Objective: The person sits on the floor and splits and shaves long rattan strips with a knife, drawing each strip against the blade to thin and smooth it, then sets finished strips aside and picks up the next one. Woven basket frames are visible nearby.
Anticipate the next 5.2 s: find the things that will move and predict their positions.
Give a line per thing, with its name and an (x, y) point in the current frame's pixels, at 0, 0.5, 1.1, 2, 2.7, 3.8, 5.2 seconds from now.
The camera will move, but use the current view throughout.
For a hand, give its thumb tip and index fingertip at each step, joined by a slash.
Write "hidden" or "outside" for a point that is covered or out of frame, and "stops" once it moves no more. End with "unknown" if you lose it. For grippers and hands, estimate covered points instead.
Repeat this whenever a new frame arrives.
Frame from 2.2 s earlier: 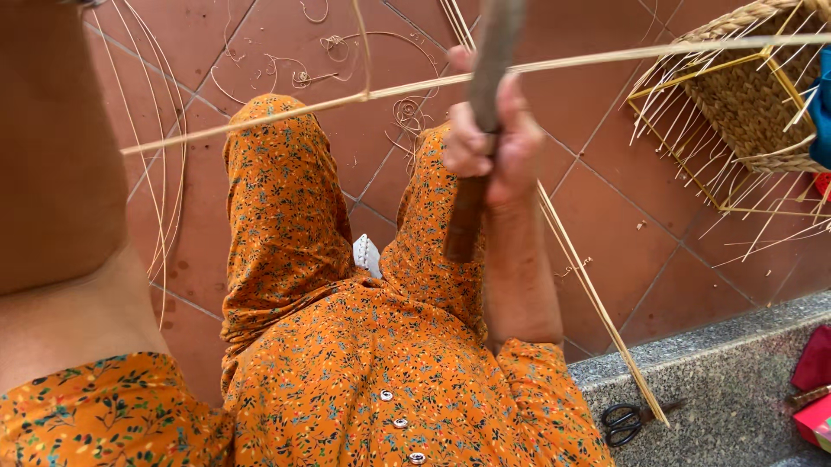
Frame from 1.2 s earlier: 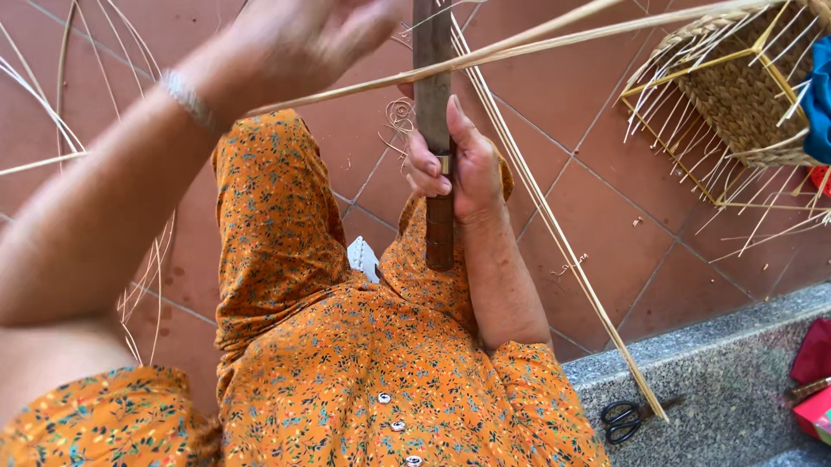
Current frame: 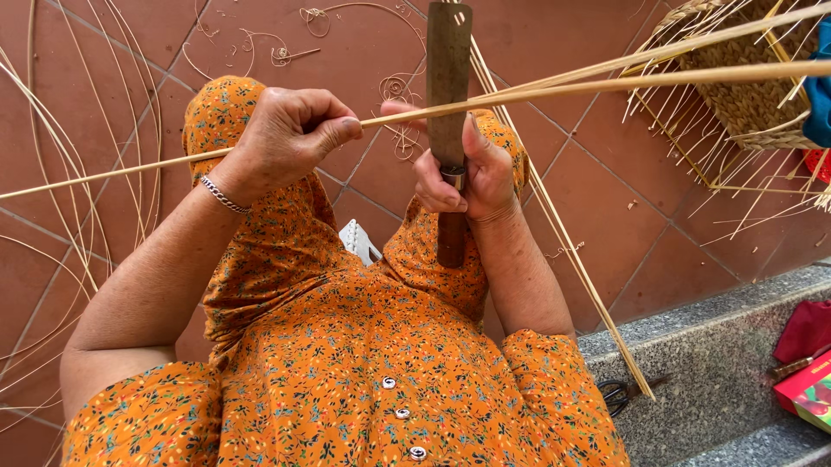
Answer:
wooden-handled knife: (449, 134) (441, 134) (452, 130) (415, 139) (400, 150) (399, 138) (350, 159)
long rattan strip: (415, 115) (419, 115) (411, 107) (400, 106) (378, 129) (330, 132) (319, 124)
left hand: (357, 127)/(355, 127) (375, 122)/(366, 100) (350, 122)/(338, 114) (381, 113)/(364, 75) (347, 145)/(336, 107) (280, 160)/(275, 173) (302, 134)/(270, 111)
right hand: (479, 113)/(393, 106) (470, 113)/(389, 109) (483, 100)/(406, 88) (436, 109)/(377, 106) (429, 115)/(363, 116) (403, 106)/(340, 107) (352, 122)/(316, 139)

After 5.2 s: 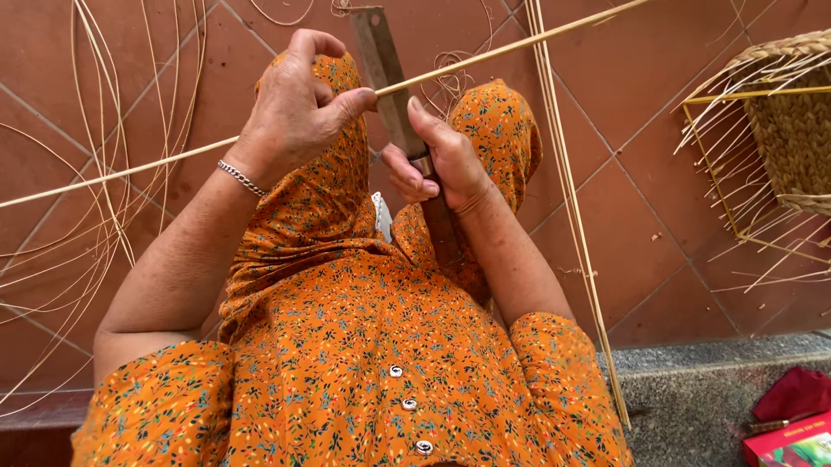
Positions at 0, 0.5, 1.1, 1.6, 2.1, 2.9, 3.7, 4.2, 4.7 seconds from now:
wooden-handled knife: (408, 136) (417, 134) (400, 137) (387, 153) (361, 171) (356, 177) (329, 157) (312, 179) (304, 154)
long rattan strip: (383, 92) (376, 97) (355, 101) (341, 122) (339, 131) (334, 134) (286, 121) (291, 147) (360, 110)
left hand: (363, 99)/(334, 67) (272, 127)/(262, 135) (299, 120)/(296, 111) (279, 145)/(273, 149) (304, 146)/(279, 113) (249, 156)/(240, 157) (179, 169)/(180, 167) (229, 167)/(222, 158) (396, 113)/(397, 100)
right hand: (419, 98)/(376, 108) (434, 91)/(372, 77) (411, 97)/(355, 99) (398, 113)/(339, 106) (365, 133)/(311, 128) (361, 137)/(307, 129) (328, 127)/(271, 121) (317, 146)/(266, 147) (318, 128)/(291, 141)

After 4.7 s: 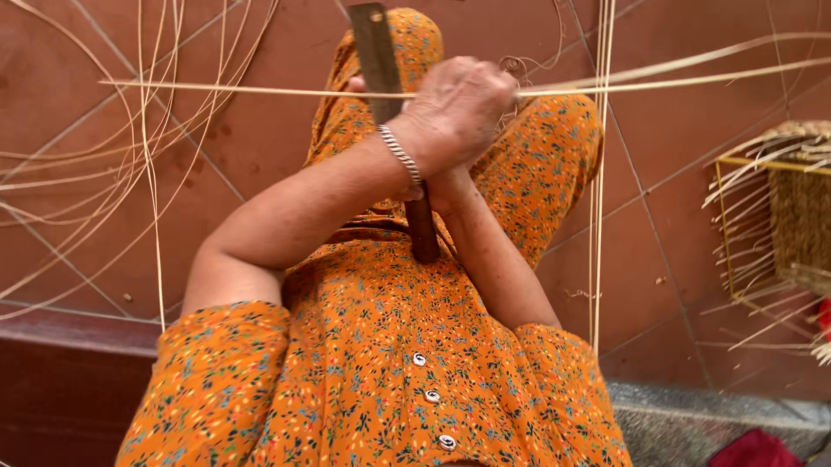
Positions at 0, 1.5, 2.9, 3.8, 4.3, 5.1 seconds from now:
wooden-handled knife: (392, 123) (396, 135) (496, 155) (458, 158) (517, 156) (468, 162)
long rattan strip: (454, 93) hidden (426, 108) (434, 112) (441, 114) (426, 107)
right hand: (415, 101)/(382, 107) (400, 132)/(383, 129) (501, 133)/(507, 109) (460, 143)/(468, 115) (526, 138)/(533, 119) (473, 151)/(483, 111)

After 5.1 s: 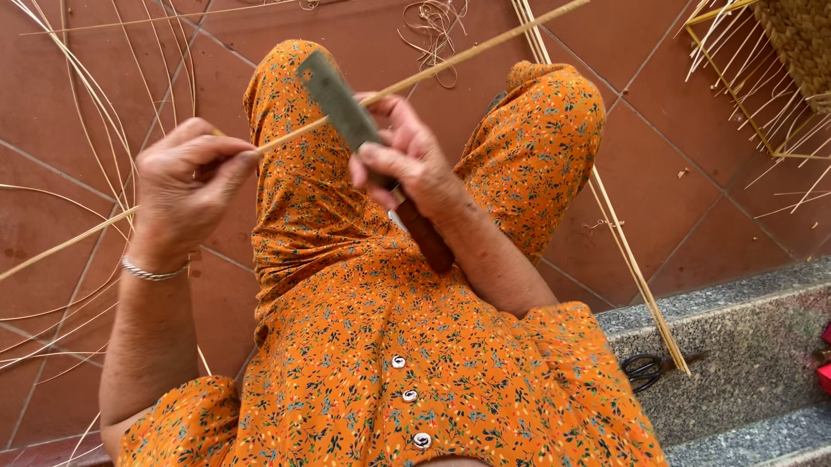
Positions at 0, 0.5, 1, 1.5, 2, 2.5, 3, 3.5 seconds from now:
wooden-handled knife: (374, 158) (429, 127) (415, 126) (394, 149) (438, 127) (425, 128) (435, 129) (474, 114)
long rattan strip: (312, 127) (329, 121) (331, 120) (340, 127) (337, 126) (334, 121) (344, 117) (351, 106)
left hand: (253, 158)/(247, 150) (203, 181)/(200, 173) (213, 174)/(217, 143) (319, 136)/(315, 131) (239, 166)/(236, 161) (222, 166)/(222, 163) (189, 177)/(185, 173) (134, 178)/(137, 178)
right hand: (371, 147)/(365, 105) (427, 109)/(429, 83) (409, 110)/(417, 85) (389, 132)/(389, 107) (437, 110)/(443, 88) (422, 111)/(428, 82) (433, 111)/(434, 88) (464, 91)/(470, 75)

